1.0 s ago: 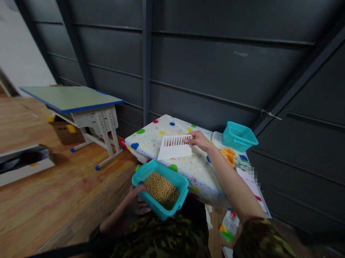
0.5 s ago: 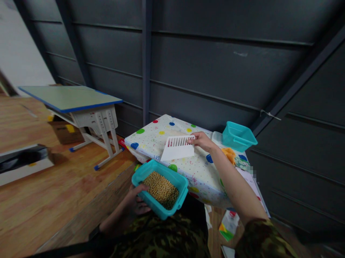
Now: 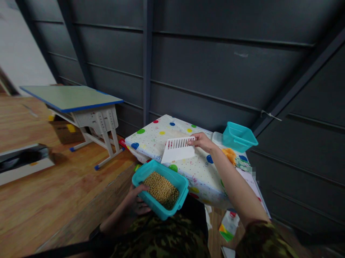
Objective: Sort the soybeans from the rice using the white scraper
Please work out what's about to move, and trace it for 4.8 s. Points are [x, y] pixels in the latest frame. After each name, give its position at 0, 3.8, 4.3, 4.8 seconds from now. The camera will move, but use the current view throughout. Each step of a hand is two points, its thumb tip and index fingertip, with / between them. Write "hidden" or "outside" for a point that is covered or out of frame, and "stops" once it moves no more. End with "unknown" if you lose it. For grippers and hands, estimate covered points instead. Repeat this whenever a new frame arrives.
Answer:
teal tub of soybeans: [160, 188] [207, 126] stops
white slotted scraper: [179, 149] hidden hidden [298, 183]
left hand: [149, 186]/[143, 186] [143, 135]/[138, 151] [183, 143]/[181, 148] [199, 142]/[197, 146]

